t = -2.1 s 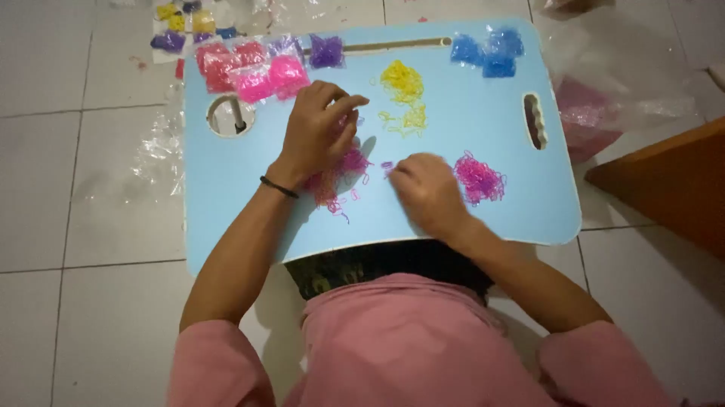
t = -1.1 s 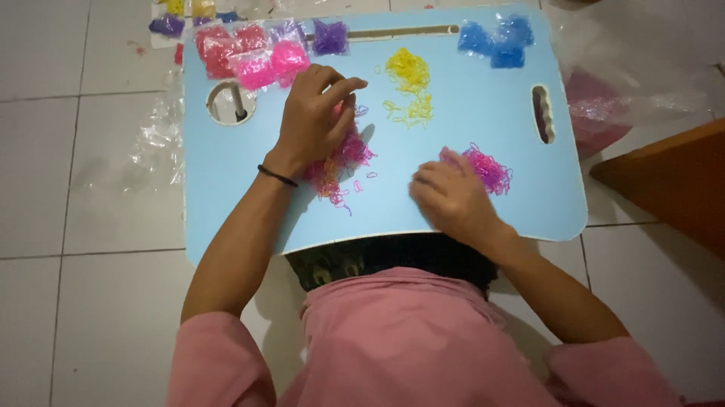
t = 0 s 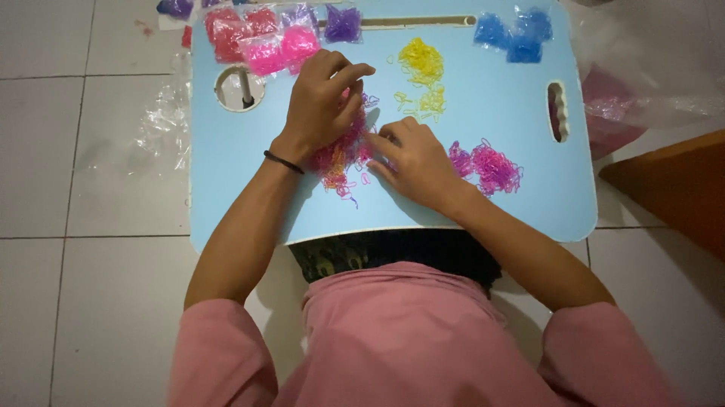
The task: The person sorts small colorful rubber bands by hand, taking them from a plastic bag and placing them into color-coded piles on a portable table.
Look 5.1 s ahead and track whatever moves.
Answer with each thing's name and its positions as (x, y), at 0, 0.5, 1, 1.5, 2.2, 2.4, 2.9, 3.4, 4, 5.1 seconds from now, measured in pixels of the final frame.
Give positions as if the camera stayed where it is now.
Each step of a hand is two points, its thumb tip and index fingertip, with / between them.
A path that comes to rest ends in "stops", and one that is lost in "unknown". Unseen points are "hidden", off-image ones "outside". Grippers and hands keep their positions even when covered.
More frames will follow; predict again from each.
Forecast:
bunch of pink and purple rubber bands: (460, 159) (400, 164) (410, 167) (411, 169) (426, 175) stops
left hand: (355, 86)/(369, 74) (355, 88)/(368, 74) (397, 145)/(401, 145) (401, 155)/(408, 154) (399, 144)/(409, 142) (404, 147)/(405, 142) (399, 133)/(401, 133) (403, 136)/(399, 132) (401, 147)/(409, 145) (408, 135)/(408, 130)
right hand: (375, 163)/(366, 139) (404, 162)/(398, 149) (420, 178)/(419, 164) (421, 156)/(422, 148) (414, 153)/(418, 155) (415, 141)/(416, 140) (425, 133)/(414, 123) (425, 129)/(412, 118) (440, 102)/(438, 96) (424, 133)/(429, 129)

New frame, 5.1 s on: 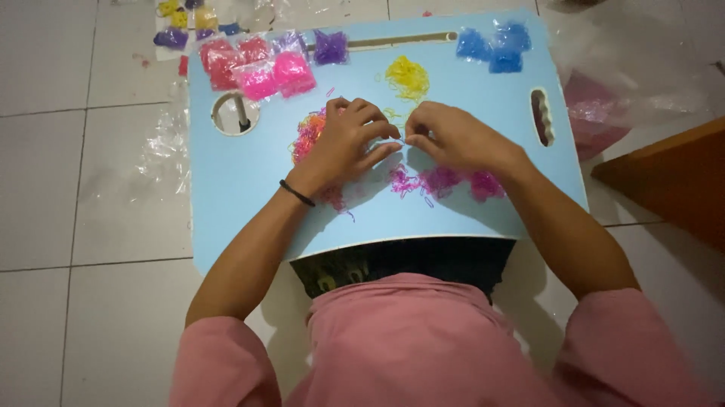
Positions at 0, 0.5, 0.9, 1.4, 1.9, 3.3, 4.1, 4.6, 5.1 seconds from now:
left hand: (397, 144)/(397, 140) (390, 129)/(391, 127) (379, 119)/(380, 119) (382, 123)/(381, 124) (391, 126)/(381, 136) (376, 123)/(367, 137) (384, 128)/(385, 133) (370, 108)/(364, 118) (364, 106)/(360, 117)
right hand: (412, 141)/(417, 138) (407, 128)/(410, 125) (409, 129)/(406, 125) (404, 153)/(395, 143) (402, 133)/(396, 128) (387, 162)/(392, 161) (416, 114)/(412, 114) (387, 158)/(377, 146) (380, 151)/(386, 142)

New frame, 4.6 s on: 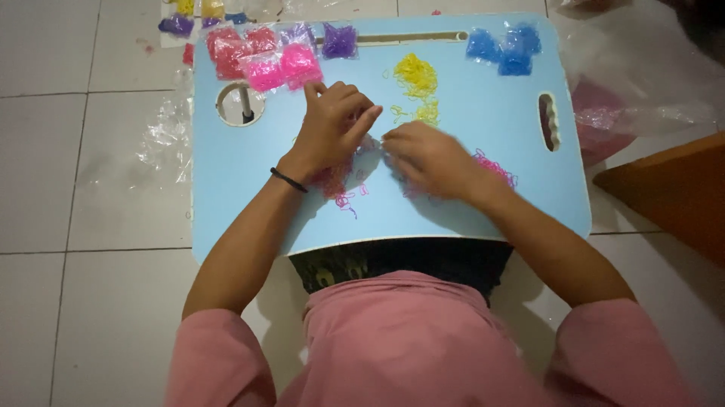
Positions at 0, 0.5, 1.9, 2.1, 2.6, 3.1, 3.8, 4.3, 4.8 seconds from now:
left hand: (379, 108)/(372, 118) (373, 106)/(368, 117) (367, 102)/(358, 115) (367, 102)/(357, 115) (379, 132)/(374, 130) (379, 152)/(375, 149) (380, 152)/(376, 147) (368, 130)/(367, 127) (370, 127)/(368, 127)
right hand: (394, 159)/(384, 147) (386, 152)/(392, 143) (395, 167)/(382, 153) (381, 156)/(368, 148) (406, 148)/(400, 142) (392, 156)/(390, 151) (418, 144)/(407, 131) (403, 179)/(397, 175) (422, 177)/(404, 163)

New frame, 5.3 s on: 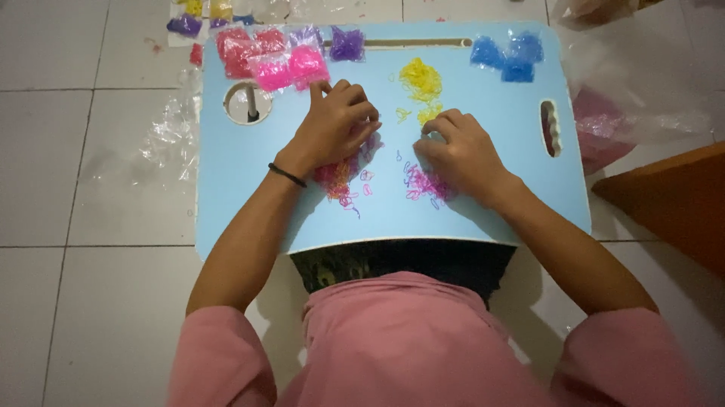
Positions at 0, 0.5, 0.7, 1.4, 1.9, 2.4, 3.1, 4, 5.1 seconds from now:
bunch of pink and purple rubber bands: (426, 183) (426, 183) (426, 183) (426, 183) (426, 183) (426, 183) (426, 183) (426, 183) (456, 181)
left hand: (373, 124)/(372, 121) (372, 122)/(372, 119) (371, 121)/(372, 120) (373, 120)/(370, 118) (376, 124)/(373, 125) (365, 106)/(360, 110) (357, 92)/(354, 100) (360, 92)/(356, 98) (362, 97)/(359, 103)
right hand: (418, 148)/(416, 146) (431, 118)/(432, 118) (432, 136)/(423, 130) (381, 178)/(379, 171) (386, 174)/(385, 166) (416, 146)/(405, 136) (382, 165)/(374, 153) (347, 239)/(361, 185) (458, 164)/(466, 162)

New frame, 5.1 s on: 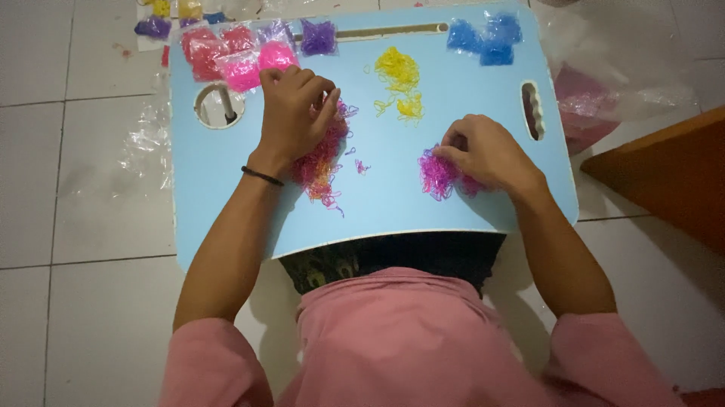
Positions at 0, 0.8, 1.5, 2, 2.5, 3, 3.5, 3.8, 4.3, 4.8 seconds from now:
right hand: (440, 155)/(449, 152) (433, 99)/(431, 92) (442, 123)/(436, 116) (451, 142)/(455, 139) (438, 139)/(437, 132) (451, 128)/(430, 123) (457, 146)/(449, 137) (454, 154)/(448, 149) (445, 109)/(437, 102) (440, 106)/(429, 105)

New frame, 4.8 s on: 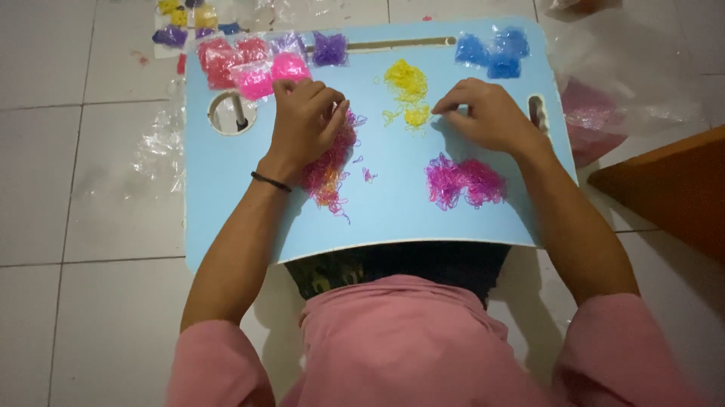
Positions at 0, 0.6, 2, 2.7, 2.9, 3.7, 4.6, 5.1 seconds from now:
pile of mixed-color rubber bands: (330, 167) (330, 167) (330, 167) (330, 167) (330, 167) (330, 167) (336, 159) (352, 167)
left hand: (346, 102)/(343, 106) (344, 102)/(342, 105) (341, 100)/(339, 104) (339, 102)/(335, 108) (339, 102)/(336, 108) (336, 104)/(333, 109) (342, 195)/(337, 150) (358, 179)/(356, 135)
right hand: (448, 114)/(438, 114) (412, 119)/(393, 120) (428, 112)/(423, 118) (418, 61)/(412, 57) (420, 59)/(415, 43) (379, 86)/(380, 51) (375, 190)/(352, 150) (391, 194)/(379, 164)

